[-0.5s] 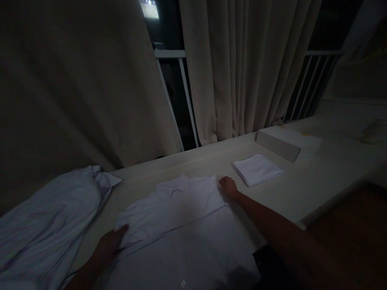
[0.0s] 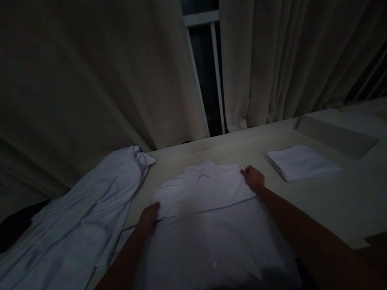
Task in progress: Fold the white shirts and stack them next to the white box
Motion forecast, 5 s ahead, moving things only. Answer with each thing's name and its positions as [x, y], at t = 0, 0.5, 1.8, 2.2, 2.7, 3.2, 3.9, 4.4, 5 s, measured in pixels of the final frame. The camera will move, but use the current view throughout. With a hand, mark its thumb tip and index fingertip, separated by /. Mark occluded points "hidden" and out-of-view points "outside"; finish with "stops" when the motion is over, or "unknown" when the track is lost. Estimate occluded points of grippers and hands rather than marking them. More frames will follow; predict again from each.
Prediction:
white collared shirt: [209, 230] [213, 223] [222, 218] stops
right hand: [244, 170]/[247, 172] [260, 187]/[262, 182] [249, 200]/[249, 184] [259, 202]/[258, 189] [243, 186]/[244, 174] [241, 187]/[241, 174] [242, 186]/[240, 176] [237, 186]/[236, 175] [228, 189]/[230, 176]

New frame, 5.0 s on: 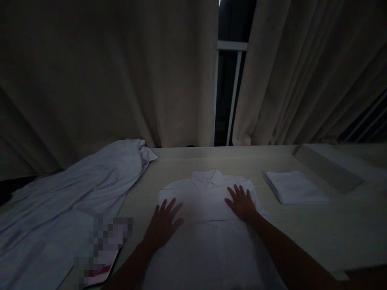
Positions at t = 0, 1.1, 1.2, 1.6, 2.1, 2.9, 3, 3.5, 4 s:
white collared shirt: [210, 232] [210, 218] [207, 219] [209, 229] stops
left hand: [182, 220]/[183, 204] [195, 169]/[193, 171] [196, 170]/[194, 170] [184, 211]/[177, 196] [183, 211]/[175, 195] [181, 213]/[175, 197] [180, 228]/[176, 208] [180, 237]/[176, 217] unknown
right hand: [227, 200]/[229, 188] [227, 197]/[229, 185] [227, 197]/[229, 186] [227, 199]/[230, 186] [221, 186]/[225, 177] [232, 210]/[232, 195] [243, 218]/[244, 202] [237, 225]/[236, 207] [212, 202]/[214, 189]

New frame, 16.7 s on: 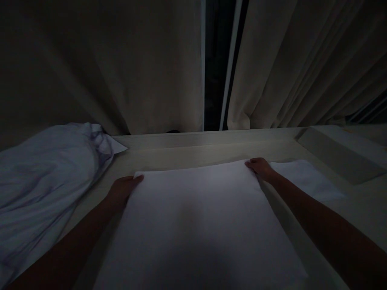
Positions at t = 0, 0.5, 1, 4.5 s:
white collared shirt: [200, 222] [199, 229] [204, 250] [196, 248]
left hand: [146, 178]/[143, 182] [136, 187]/[131, 184] [128, 286]/[122, 262] unknown
right hand: [245, 164]/[249, 168] [252, 170]/[253, 166] [276, 215]/[277, 205] outside

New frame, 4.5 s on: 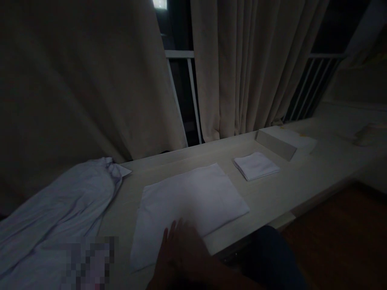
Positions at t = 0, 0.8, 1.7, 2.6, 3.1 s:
right hand: [173, 260]/[171, 234] [231, 222]/[235, 204] unknown

